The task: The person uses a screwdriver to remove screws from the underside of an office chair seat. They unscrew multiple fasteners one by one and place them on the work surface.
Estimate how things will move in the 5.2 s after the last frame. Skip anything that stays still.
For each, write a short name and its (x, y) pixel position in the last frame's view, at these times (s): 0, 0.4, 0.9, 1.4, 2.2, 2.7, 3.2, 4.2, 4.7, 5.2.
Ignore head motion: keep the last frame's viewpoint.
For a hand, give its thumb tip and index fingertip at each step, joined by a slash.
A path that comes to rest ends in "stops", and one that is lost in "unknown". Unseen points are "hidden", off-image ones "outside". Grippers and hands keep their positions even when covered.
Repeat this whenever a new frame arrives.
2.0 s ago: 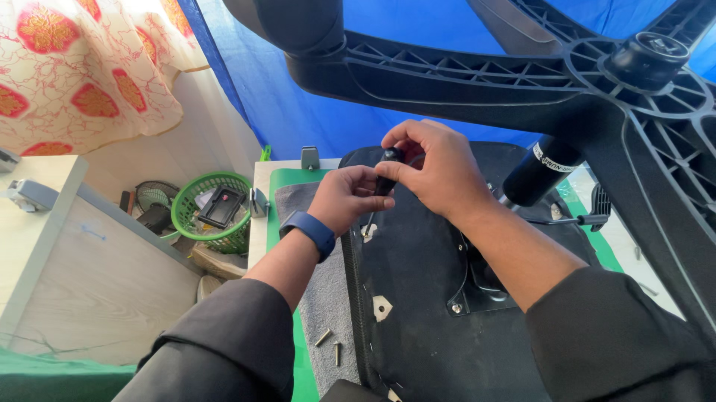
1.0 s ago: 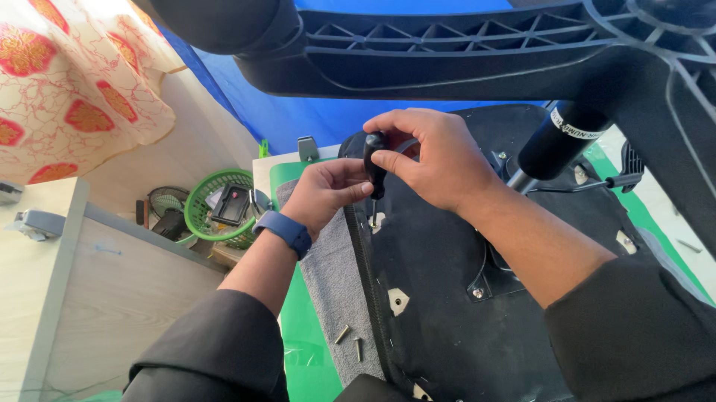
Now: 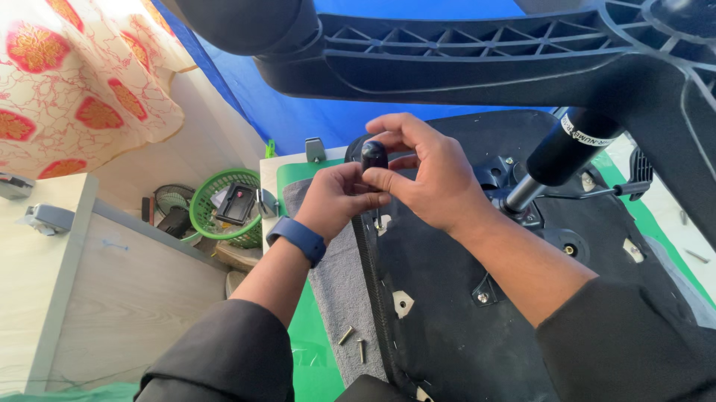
left hand: (386, 197)/(384, 181) (377, 190)/(380, 163) (373, 180)/(372, 145) (363, 165)/(361, 143) (374, 187)/(372, 157) (383, 194)/(381, 164) (387, 193)/(385, 168) stops
right hand: (367, 174)/(370, 135) (382, 163)/(375, 131) (375, 157)/(374, 131) (365, 154)/(376, 118) (370, 165)/(359, 140) (382, 152)/(374, 137) (379, 155)/(385, 138) (381, 162)/(378, 139) (385, 161)/(376, 138) (377, 163)/(371, 132)

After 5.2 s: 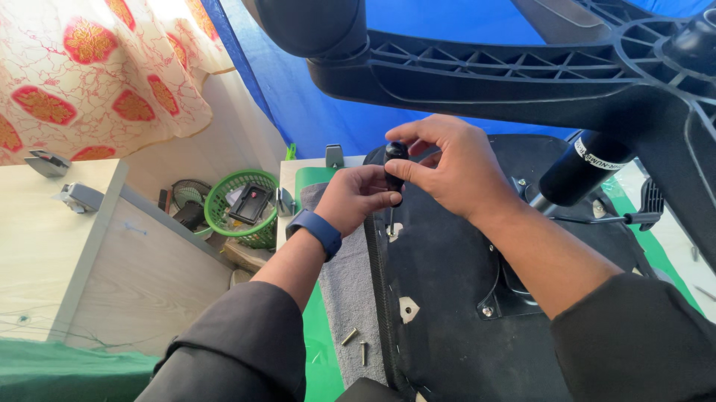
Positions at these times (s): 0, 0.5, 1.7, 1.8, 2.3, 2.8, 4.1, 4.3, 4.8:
black-handled screwdriver: (394, 182) (395, 181) (398, 189) (399, 189) (397, 192) (400, 194) (400, 188) (404, 188) (412, 185)
left hand: (398, 198)/(399, 177) (391, 194)/(393, 175) (404, 205)/(399, 187) (405, 207)/(398, 187) (401, 211)/(401, 189) (404, 211)/(403, 196) (404, 203)/(406, 180) (407, 202)/(409, 183) (411, 206)/(411, 182)
right hand: (394, 166)/(391, 137) (397, 159)/(383, 138) (394, 175)/(397, 143) (398, 174)/(399, 149) (396, 178)/(395, 152) (396, 177)/(400, 141) (399, 191)/(391, 163) (400, 185)/(394, 159) (400, 188)/(418, 152)

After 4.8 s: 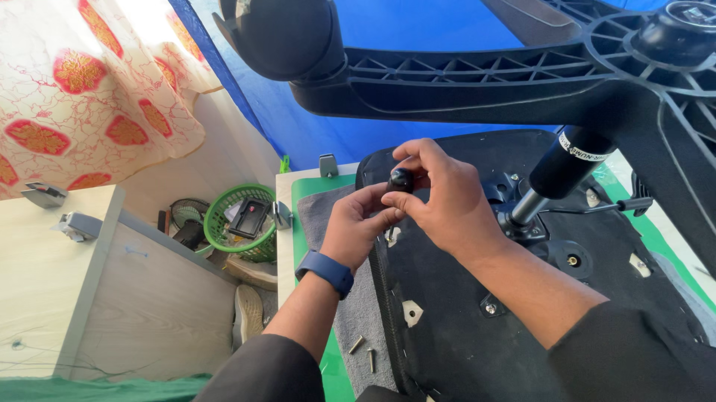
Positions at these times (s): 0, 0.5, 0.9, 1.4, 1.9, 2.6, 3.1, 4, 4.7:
black-handled screwdriver: (399, 190) (389, 193) (381, 195) (384, 200) (389, 195) (386, 191) (386, 188) (393, 192) (390, 207)
left hand: (401, 210)/(400, 187) (396, 215)/(394, 201) (394, 208)/(394, 188) (387, 219)/(391, 194) (394, 208)/(392, 186) (396, 204)/(391, 195) (396, 202)/(385, 193) (395, 206)/(389, 176) (389, 226)/(385, 199)
right hand: (386, 195)/(400, 159) (384, 200)/(383, 166) (384, 188)/(370, 165) (378, 184)/(368, 162) (388, 174)/(370, 160) (381, 177)/(378, 149) (384, 176)/(376, 151) (396, 180)/(391, 154) (380, 217)/(384, 188)

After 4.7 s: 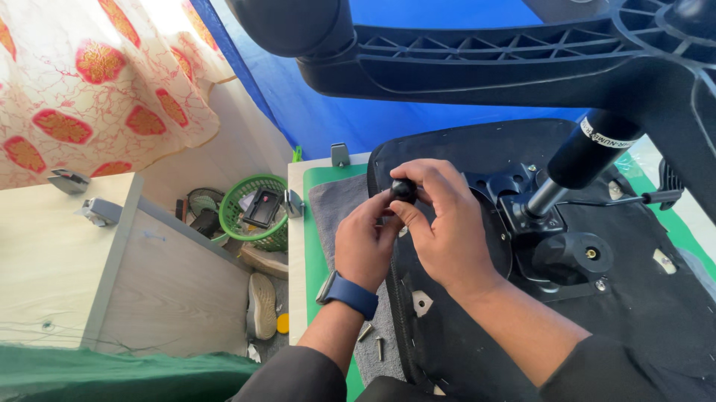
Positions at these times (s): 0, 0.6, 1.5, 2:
black-handled screwdriver: (403, 194) (410, 188) (413, 184) (413, 182)
left hand: (401, 213)/(396, 187) (404, 205)/(402, 179) (409, 205)/(405, 178) (416, 207)/(407, 180)
right hand: (393, 203)/(397, 173) (400, 201)/(410, 165) (402, 191)/(408, 148) (416, 179)/(410, 146)

